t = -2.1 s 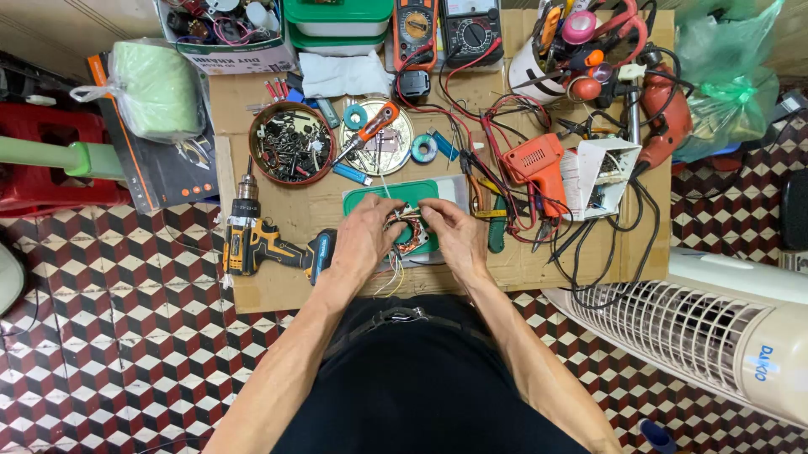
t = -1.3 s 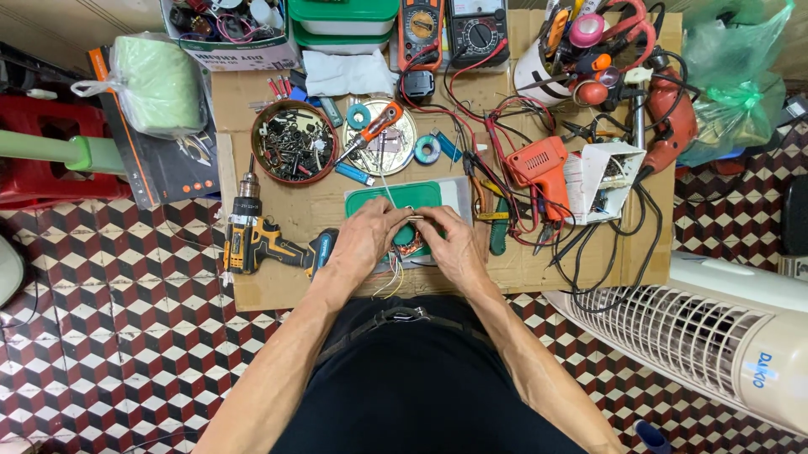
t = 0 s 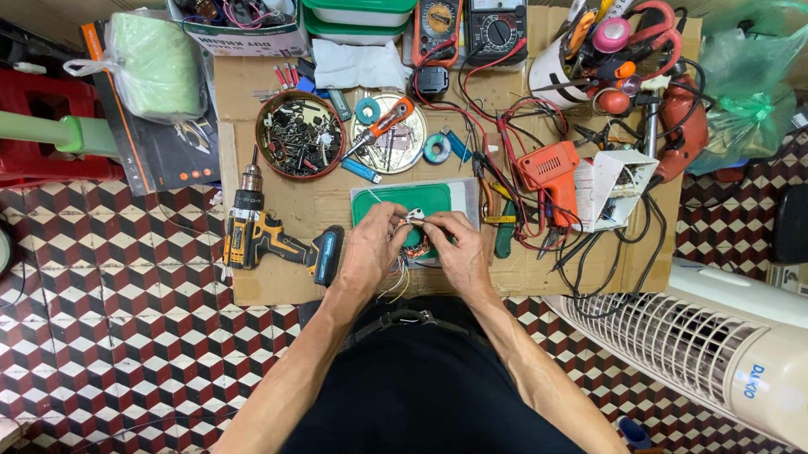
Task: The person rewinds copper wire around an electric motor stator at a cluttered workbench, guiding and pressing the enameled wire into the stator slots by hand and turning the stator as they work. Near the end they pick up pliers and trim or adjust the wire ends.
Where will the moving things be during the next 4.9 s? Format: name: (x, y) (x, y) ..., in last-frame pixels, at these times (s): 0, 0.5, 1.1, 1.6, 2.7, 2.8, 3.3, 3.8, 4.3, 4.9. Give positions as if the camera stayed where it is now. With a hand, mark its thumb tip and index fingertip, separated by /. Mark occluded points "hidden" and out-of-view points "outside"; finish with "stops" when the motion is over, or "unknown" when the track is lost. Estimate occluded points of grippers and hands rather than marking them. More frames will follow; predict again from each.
copper-wound motor stator with lead wires: (413, 236) (412, 240) (411, 240) (407, 240) (405, 234) (406, 231) (411, 224) (440, 226) stops
left hand: (409, 228)/(402, 212) (410, 234)/(417, 213) (412, 229)/(415, 217) (409, 228)/(412, 216) (403, 222)/(408, 211) (403, 221)/(410, 210) (410, 217)/(411, 201) (512, 210)/(497, 170) (580, 132)/(569, 119) (599, 16)/(601, 5)
right hand: (426, 228)/(425, 220) (427, 229)/(425, 221) (431, 229)/(428, 221) (423, 233)/(425, 226) (450, 249)/(458, 230) (463, 263)/(469, 246) (597, 183)/(601, 164) (609, 119)/(613, 102) (663, 102)/(654, 98) (691, 60)/(705, 31)

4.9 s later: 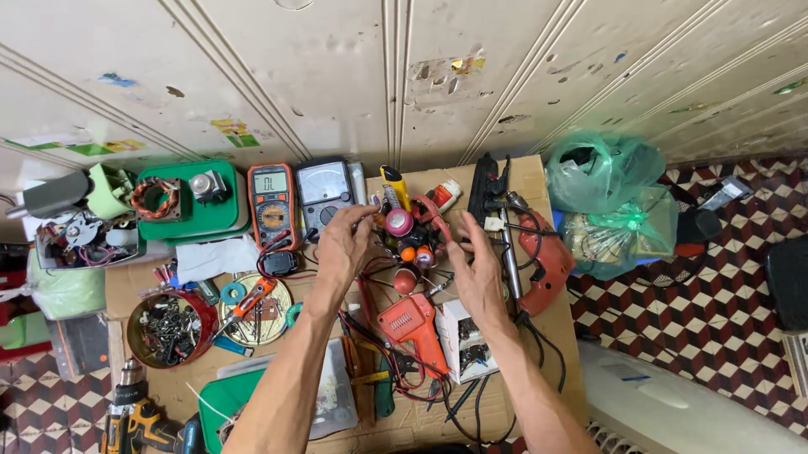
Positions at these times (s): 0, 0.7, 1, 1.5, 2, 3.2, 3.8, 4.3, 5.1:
pink-capped tool: (399, 223) (399, 223) (399, 223) (399, 223) (399, 223) (417, 227) (494, 266) (456, 265) hidden
white cup of hand tools: (410, 230) (389, 257) (385, 259) (391, 258) (394, 258) (386, 255) (397, 247) stops
left hand: (368, 220)/(373, 207) (337, 267)/(336, 254) (332, 271)/(333, 261) (347, 271)/(350, 258) (354, 275)/(354, 259) (367, 297)/(362, 280) (376, 311)/(367, 283) (384, 307)/(346, 264) (403, 297)/(371, 255)
right hand: (453, 246)/(465, 216) (403, 299)/(401, 274) (397, 306)/(394, 278) (425, 284)/(425, 256) (427, 264)/(428, 241) (399, 244)/(410, 223) (476, 266)/(500, 248) (448, 287)/(465, 252) (418, 274)/(424, 241)

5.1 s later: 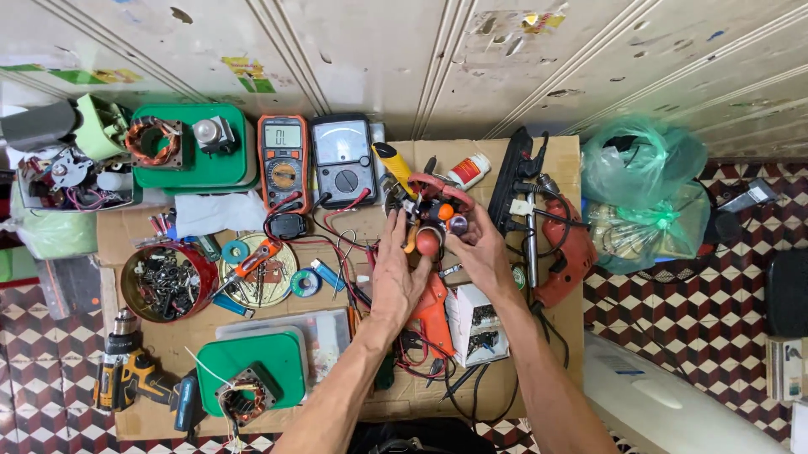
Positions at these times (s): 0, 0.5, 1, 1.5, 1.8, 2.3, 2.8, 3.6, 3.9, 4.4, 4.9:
screwdriver with round red handle: (428, 241) (449, 266) stops
left hand: (428, 258)/(399, 210) (469, 272)/(412, 226) (459, 281)/(417, 234) (386, 260)/(366, 229) (455, 254)/(426, 219) (380, 240)/(375, 215) (381, 222)/(376, 220) (392, 227)/(400, 216) (390, 230)/(394, 219) (400, 236)/(399, 229) (409, 267)/(406, 224)
right hand: (445, 236)/(455, 202) (459, 248)/(470, 216) (460, 245)/(469, 215) (464, 256)/(479, 230) (408, 287)/(418, 258) (406, 270)/(414, 225) (403, 270)/(415, 228) (405, 275)/(421, 233) (403, 281)/(417, 240) (404, 282)/(417, 249) (404, 269)/(414, 239)

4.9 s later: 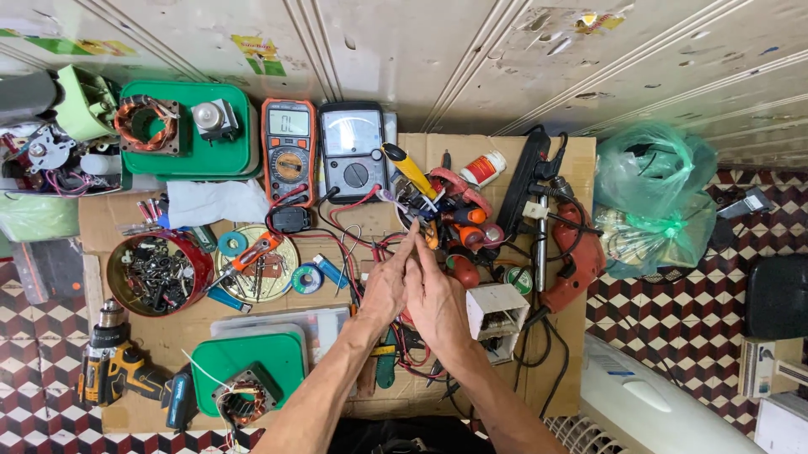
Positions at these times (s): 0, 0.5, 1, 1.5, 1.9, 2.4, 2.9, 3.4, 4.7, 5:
screwdriver with round red handle: (463, 271) (463, 271) (463, 271) (463, 271) (463, 271) (454, 266) (402, 217) stops
bundle of white zip ties: hidden hidden hidden hidden hidden hidden hidden hidden (402, 374) (378, 350)
left hand: (414, 264)/(412, 219) (392, 249)/(380, 223) (379, 222)/(393, 209) (380, 224)/(377, 223) (392, 225)/(393, 213) (417, 263)/(401, 211) (420, 226)/(384, 182) (406, 273)/(376, 227) (409, 378)/(418, 355) (375, 360)/(380, 346)
right hand: (410, 267)/(421, 236) (409, 262)/(438, 224) (401, 267)/(437, 225) (406, 290)/(405, 267) (421, 287)/(417, 271) (462, 267)/(462, 253) (459, 252)/(465, 233) (440, 219)/(450, 221) (431, 366)/(425, 353) (535, 365)/(532, 360)

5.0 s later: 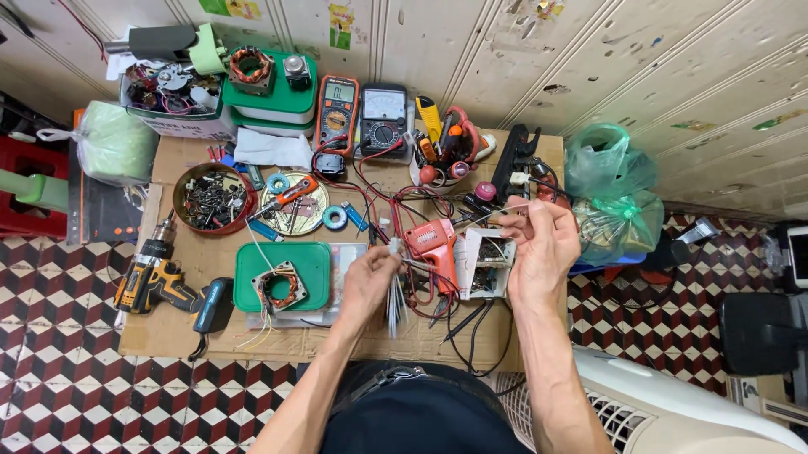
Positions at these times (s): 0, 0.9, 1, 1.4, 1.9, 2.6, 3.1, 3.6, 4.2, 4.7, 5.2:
bundle of white zip ties: (395, 280) (359, 192) stops
single white zip tie: (495, 213) (369, 296) (355, 308) (325, 321) (275, 321) (322, 267) (312, 269) (307, 273) (301, 290) (297, 304) (298, 305)
left hand: (400, 258)/(402, 256) (353, 315)/(366, 315) (333, 333)/(346, 333) (251, 362)/(263, 368) (249, 323)/(274, 321) (279, 305)/(262, 290) (295, 295)/(281, 292) (290, 307)/(278, 293) (294, 308)/(272, 290) (275, 325)/(272, 309) (272, 316)/(276, 308)
right hand: (532, 204)/(529, 207) (369, 300)/(362, 298) (364, 296)/(357, 297) (350, 310)/(345, 305) (294, 299)/(293, 290) (319, 257)/(315, 260) (306, 258)/(303, 264) (302, 261)/(298, 266) (294, 279)/(288, 278) (290, 293)/(283, 294) (292, 294)/(286, 295)

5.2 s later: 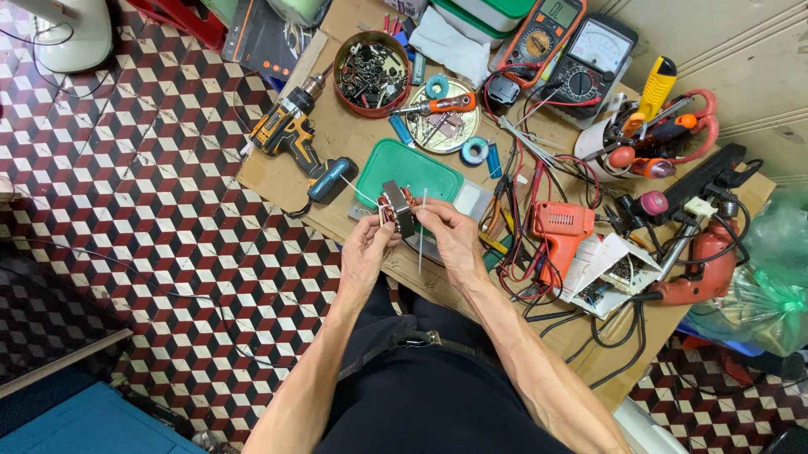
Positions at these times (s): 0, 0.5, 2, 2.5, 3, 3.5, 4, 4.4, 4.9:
copper-wound motor stator with lead wires: (398, 209) (400, 204) (394, 204) (401, 202) (418, 200) (420, 199) (418, 203) (412, 200) (419, 201)
single white zip tie: (422, 228) (424, 219) (424, 240) (424, 203) (481, 196) (479, 197) (472, 198) (445, 198) (454, 196)
left hand: (389, 224)/(393, 219) (393, 214)/(396, 210) (400, 224)/(393, 213) (413, 219)/(403, 208) (434, 212)/(421, 196) (432, 214)/(424, 194) (421, 203)/(421, 199) (421, 203)/(413, 201) (422, 202)/(413, 201)
right hand: (423, 214)/(414, 212) (426, 204)/(418, 198) (412, 230)/(414, 215) (430, 203)/(429, 197) (455, 195)/(451, 196) (450, 199)/(446, 199) (449, 195)/(444, 198) (461, 188)/(456, 188) (461, 190)/(456, 185)

